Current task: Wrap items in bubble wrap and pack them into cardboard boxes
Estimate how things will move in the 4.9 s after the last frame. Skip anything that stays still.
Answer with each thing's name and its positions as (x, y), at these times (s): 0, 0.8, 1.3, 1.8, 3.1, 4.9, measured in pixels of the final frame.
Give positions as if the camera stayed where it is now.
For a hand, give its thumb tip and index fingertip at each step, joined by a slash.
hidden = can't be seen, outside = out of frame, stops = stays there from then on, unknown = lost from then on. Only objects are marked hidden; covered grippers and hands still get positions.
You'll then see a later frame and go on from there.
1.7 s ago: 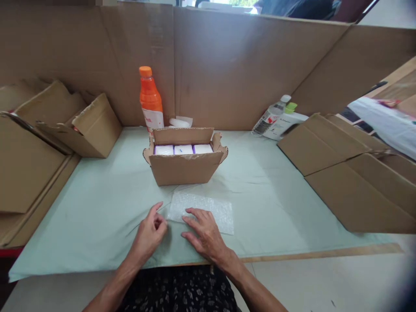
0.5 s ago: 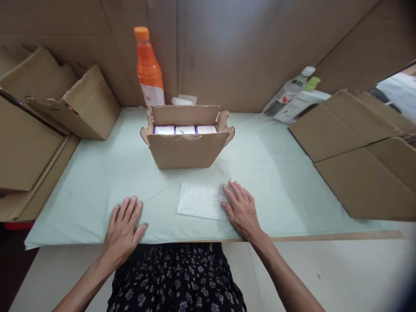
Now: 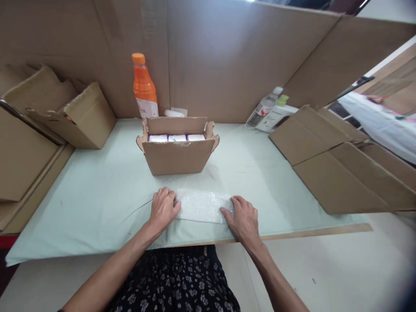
cardboard box of purple-and-white cartons: (177, 148) (177, 148) (177, 148) (177, 148) (293, 143) (284, 133)
bubble wrap sheet: (203, 206) (180, 131) (183, 135) (180, 136) (180, 136) hidden
cardboard box of red snack packets: (81, 119) (81, 119) (81, 119) (81, 119) hidden (80, 138)
left hand: (177, 201)/(177, 200) (152, 130)/(156, 137) (162, 129)/(162, 137) (142, 149)/(137, 140) (267, 145)/(262, 143) (75, 155)/(81, 154)
right hand: (224, 207)/(226, 202) (207, 132)/(198, 134) (203, 130)/(200, 132) (224, 146)/(220, 140) (284, 170)/(293, 166) (181, 193)/(175, 184)

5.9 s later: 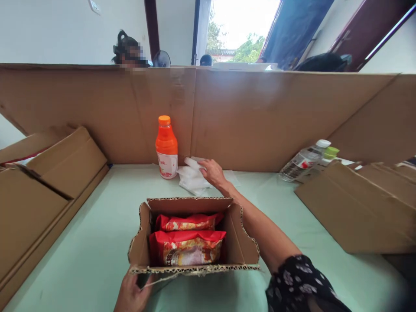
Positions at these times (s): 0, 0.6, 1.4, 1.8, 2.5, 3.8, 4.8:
cardboard box of red snack packets: (192, 238) (185, 239) (193, 217) stops
bubble wrap strip: (196, 165) (260, 241) (260, 241) (234, 304) outside outside outside
left hand: (151, 273)/(148, 276) (151, 277)/(144, 261) outside/(161, 286) outside outside outside/(216, 288) outside
right hand: (201, 167)/(197, 160) (264, 298)/(260, 267) outside/(254, 303) (249, 258)/(249, 252) outside outside outside

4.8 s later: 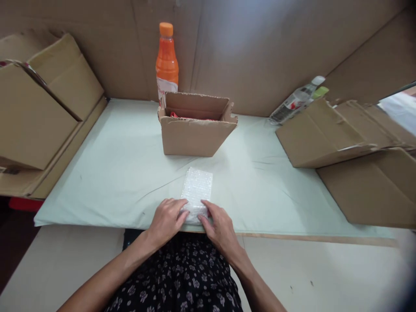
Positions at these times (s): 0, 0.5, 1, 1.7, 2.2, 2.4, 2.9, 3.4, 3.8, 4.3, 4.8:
cardboard box of red snack packets: (195, 127) (195, 127) (195, 127) (195, 127) (195, 127) (195, 127) (199, 131) (198, 129) (196, 137) (184, 149) (330, 216)
bubble wrap strip: (196, 196) (198, 195) (202, 194) (199, 193) (193, 209) (200, 198) (203, 120) (192, 135) (200, 130) (200, 130) hidden
left hand: (186, 210)/(189, 204) (180, 215)/(191, 208) (191, 204)/(196, 200) (189, 194)/(186, 182) (194, 202)/(189, 196) (194, 193)/(190, 184) (182, 141)/(193, 139) (182, 137)/(192, 126) (178, 139)/(172, 131) (181, 157)/(174, 147) (315, 186)/(318, 174)
right hand: (202, 215)/(200, 203) (195, 226)/(199, 205) (205, 217)/(207, 206) (207, 195)/(207, 192) (205, 207)/(208, 191) (210, 198)/(209, 197) (214, 116)/(211, 114) (206, 130)/(201, 133) (222, 147)/(224, 138) (230, 167)/(232, 155) (372, 246)/(377, 245)

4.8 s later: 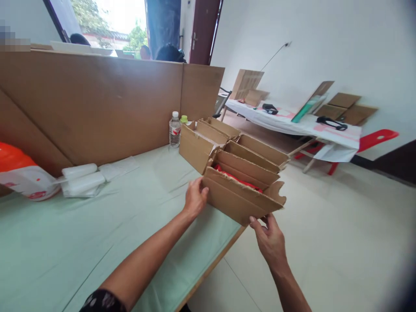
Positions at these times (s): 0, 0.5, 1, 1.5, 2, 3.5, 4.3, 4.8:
cardboard box of red snack packets: (240, 191) (232, 175) stops
cardboard box with white carton: hidden hidden hidden hidden hidden (66, 206) (57, 204) (54, 207)
bubble wrap strip: hidden hidden (79, 164) (79, 164) (79, 164) (118, 159) (131, 191) (145, 205)
left hand: (206, 190)/(205, 178) (209, 230)/(214, 216) (132, 289)/(135, 277) unknown
right hand: (250, 215)/(254, 208) (242, 221)/(246, 210) unknown

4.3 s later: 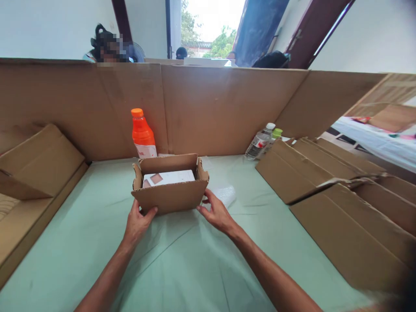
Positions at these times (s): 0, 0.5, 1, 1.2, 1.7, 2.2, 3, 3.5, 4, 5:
cardboard box with white carton: (170, 185) (171, 187) (171, 187) (171, 187) (171, 187) (172, 175) stops
bubble wrap strip: (221, 197) (230, 217) (188, 291) outside (180, 290) (180, 290) (174, 270) (165, 279) (164, 275) (166, 281)
left hand: (156, 207)/(148, 197) (155, 248)/(146, 230) (169, 269)/(167, 249) (161, 258)/(159, 260) (148, 218)/(141, 204) (149, 203)/(144, 188) outside/(157, 286) outside outside/(157, 310) outside/(139, 283)
right hand: (202, 209)/(198, 190) (240, 202)/(234, 202) (195, 258)/(195, 255) (191, 280)/(191, 269) (205, 232)/(205, 218) (199, 203)/(197, 191) outside/(196, 289) outside outside (174, 299)/(169, 286)

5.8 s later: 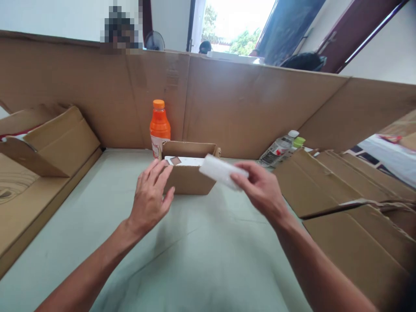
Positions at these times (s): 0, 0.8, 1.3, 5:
bubble wrap strip: (222, 172) (210, 164) (214, 165) hidden
cardboard box of assorted snack bags: (55, 143) (55, 143) (55, 143) (154, 224)
left hand: (169, 188)/(174, 171) (167, 173)/(175, 167) (161, 182)/(151, 164) (123, 247)/(120, 240)
right hand: (232, 175)/(230, 171) (216, 168)/(215, 172) (234, 173)/(232, 167) (191, 248)/(187, 220)

